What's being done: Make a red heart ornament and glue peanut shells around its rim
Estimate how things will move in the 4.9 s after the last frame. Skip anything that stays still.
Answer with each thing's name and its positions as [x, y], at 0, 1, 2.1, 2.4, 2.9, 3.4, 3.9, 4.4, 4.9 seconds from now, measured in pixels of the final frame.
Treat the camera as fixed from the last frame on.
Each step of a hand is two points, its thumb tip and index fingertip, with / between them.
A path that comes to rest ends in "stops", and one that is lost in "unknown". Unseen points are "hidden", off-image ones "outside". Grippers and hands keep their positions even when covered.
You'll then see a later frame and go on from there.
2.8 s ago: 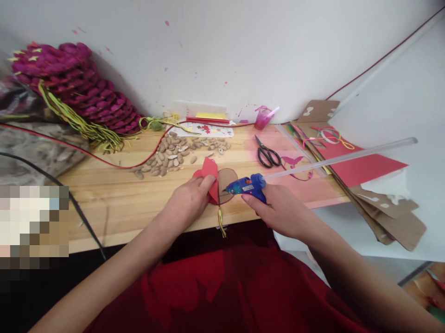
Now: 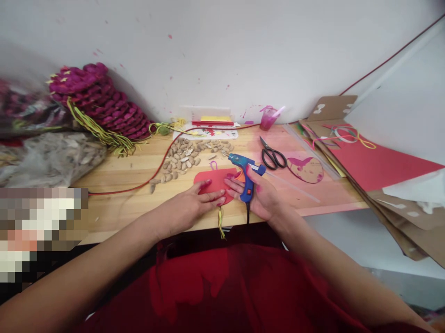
red power cable: [169, 149] [169, 149] [169, 149] [169, 149] [169, 149] [169, 160] [170, 137] [172, 129] [172, 117]
left hand: [206, 209]/[228, 202] [209, 201]/[225, 190] [214, 191]/[225, 176] [211, 198]/[224, 186] [189, 189]/[200, 175] [162, 168]/[171, 155] [162, 146]/[169, 141] [165, 142]/[173, 137] [170, 129]/[174, 124]

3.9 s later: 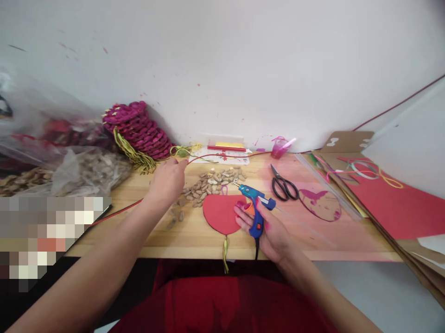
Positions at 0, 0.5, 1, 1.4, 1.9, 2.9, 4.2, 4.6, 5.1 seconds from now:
red power cable: [188, 163] [190, 156] [191, 146] [192, 148] [193, 146] [190, 161] stops
left hand: [180, 169]/[186, 164] [182, 166]/[190, 161] [188, 154]/[192, 150] [187, 156]/[192, 151] [189, 151]/[192, 148] [190, 161]/[192, 159] [222, 246]/[236, 231] [226, 230]/[234, 219] [234, 221]/[236, 199]

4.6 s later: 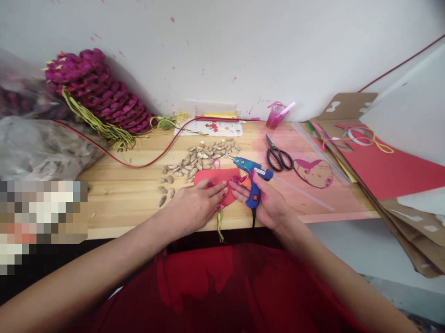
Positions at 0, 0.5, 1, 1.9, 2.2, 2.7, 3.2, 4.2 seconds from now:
blue hot glue gun: [252, 173] [253, 173] [266, 174] [285, 172] [284, 170] [276, 170] [277, 162] [275, 165]
red paper and cardboard ornament with tassel: [217, 185] [217, 185] [219, 186] [230, 188] [230, 188] [230, 188] [234, 187] [233, 189]
left hand: [220, 204]/[227, 192] [228, 195]/[229, 173] [228, 192]/[232, 175] [210, 193]/[214, 174] [194, 184]/[197, 176] [203, 163]/[207, 161] [231, 190]/[235, 189] [233, 186]/[250, 178]
right hand: [251, 174]/[244, 168] [253, 173]/[245, 169] [265, 176]/[258, 170] [285, 175]/[273, 174] [285, 173]/[273, 172] [275, 171]/[265, 169] [275, 160]/[268, 158] [273, 168]/[261, 168]

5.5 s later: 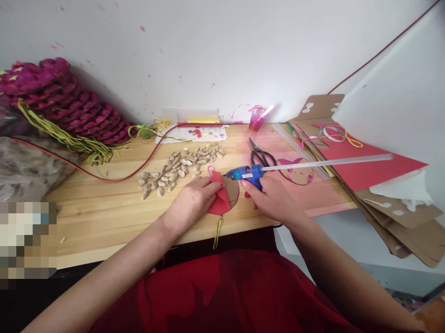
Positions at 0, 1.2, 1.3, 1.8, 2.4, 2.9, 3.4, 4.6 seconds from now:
blue hot glue gun: [248, 175] [253, 181] [253, 182] [256, 194] [261, 202] [262, 208] [262, 205] [280, 183]
right hand: [244, 181]/[243, 189] [248, 187]/[254, 201] [249, 189]/[256, 203] [252, 202]/[263, 215] [257, 211]/[261, 221] [257, 217]/[263, 229] [258, 213]/[262, 224] [281, 182]/[271, 197]

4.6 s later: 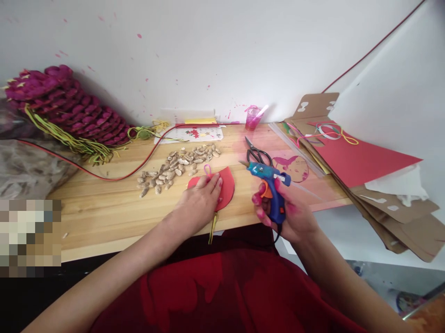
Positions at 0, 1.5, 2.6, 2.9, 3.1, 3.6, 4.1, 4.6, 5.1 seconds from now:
blue hot glue gun: [271, 179] [250, 170] [250, 170] [250, 170] [256, 169] [257, 165] [256, 162] [261, 171] [249, 169]
left hand: [216, 196]/[221, 182] [215, 221]/[230, 204] [216, 200]/[227, 186] [212, 224]/[232, 209] [209, 227]/[230, 219] [215, 187]/[224, 183] [218, 178]/[233, 167] [214, 177]/[221, 179] [213, 179]/[219, 179]
right hand: [272, 177]/[262, 192] [250, 169]/[243, 165] [249, 170]/[243, 167] [249, 171]/[242, 168] [255, 170]/[247, 168] [257, 167]/[248, 165] [256, 162]/[247, 165] [254, 175]/[256, 190] [243, 176]/[249, 188]

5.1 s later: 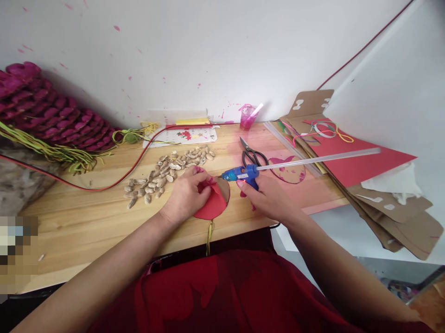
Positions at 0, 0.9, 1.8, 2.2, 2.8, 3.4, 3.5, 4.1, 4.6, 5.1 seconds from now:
blue hot glue gun: [244, 174] [242, 174] [245, 173] [247, 175] [251, 179] [253, 181] [253, 181] [255, 186] [257, 189] [256, 195]
right hand: [239, 182]/[245, 195] [236, 182]/[243, 195] [240, 182]/[246, 194] [242, 182]/[247, 195] [247, 185]/[253, 199] [249, 188]/[254, 201] [249, 189]/[253, 201] [250, 192]/[256, 206] [252, 196]/[260, 209] [252, 203]/[262, 215]

